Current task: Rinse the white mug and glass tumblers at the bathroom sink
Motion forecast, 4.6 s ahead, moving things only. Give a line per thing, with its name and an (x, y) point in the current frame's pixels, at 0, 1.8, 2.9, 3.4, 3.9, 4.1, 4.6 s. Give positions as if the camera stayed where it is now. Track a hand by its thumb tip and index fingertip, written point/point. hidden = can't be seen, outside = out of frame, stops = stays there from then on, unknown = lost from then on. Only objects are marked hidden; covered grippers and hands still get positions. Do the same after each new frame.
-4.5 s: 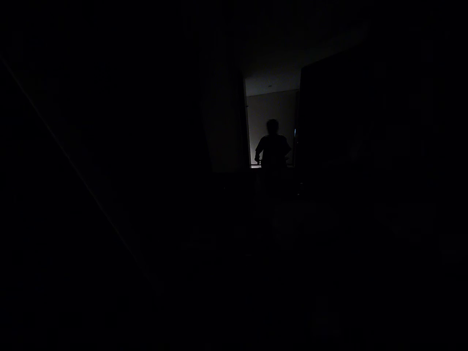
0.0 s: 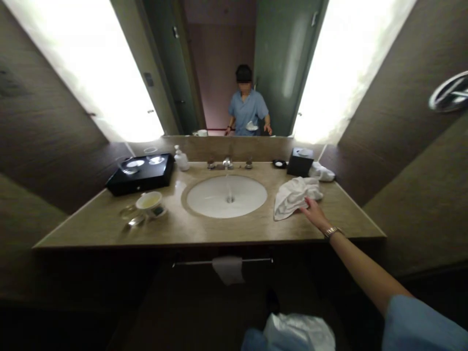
white mug: (151, 204) (151, 204) hidden (152, 201) (153, 201) (167, 202) (227, 196)
black soap dish: (279, 164) hidden (273, 172) (228, 189) (219, 194) stops
white hand towel: (295, 196) hidden (310, 183) stops
right hand: (298, 210)/(301, 202) (260, 164)/(264, 160) (286, 182)/(288, 185) (239, 199)/(238, 197) (226, 198)/(227, 199) (216, 196)/(216, 196) (228, 186)/(228, 198)

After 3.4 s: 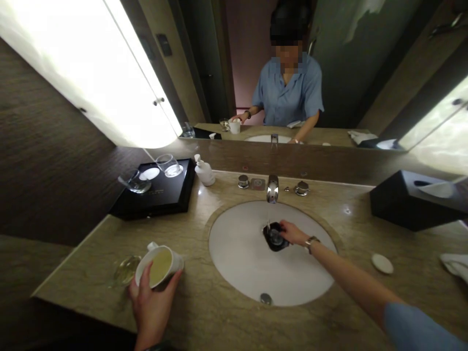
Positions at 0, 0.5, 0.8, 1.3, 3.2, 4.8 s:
white mug: (159, 267) (160, 270) (182, 274) (273, 248) (256, 234) hidden
black soap dish: (276, 236) (264, 244) stops
left hand: (178, 268)/(150, 262) (176, 267)/(158, 263) (196, 275)/(183, 265) (277, 243)/(265, 232) (252, 221)/(250, 225) unknown
right hand: (284, 235)/(281, 230) (264, 230)/(267, 233) (253, 233)/(253, 232) (273, 224)/(270, 237) (260, 222)/(256, 230) (296, 244)/(288, 241)

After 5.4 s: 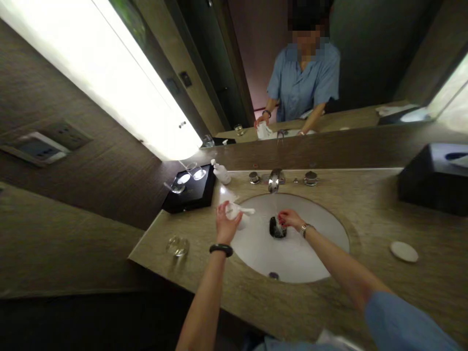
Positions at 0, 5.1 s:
white mug: (234, 214) (204, 217)
glass tumbler: (177, 247) (270, 222)
left hand: (240, 213)/(230, 203) (264, 209)/(270, 213)
right hand: (279, 217)/(278, 218) (265, 221)/(261, 219)

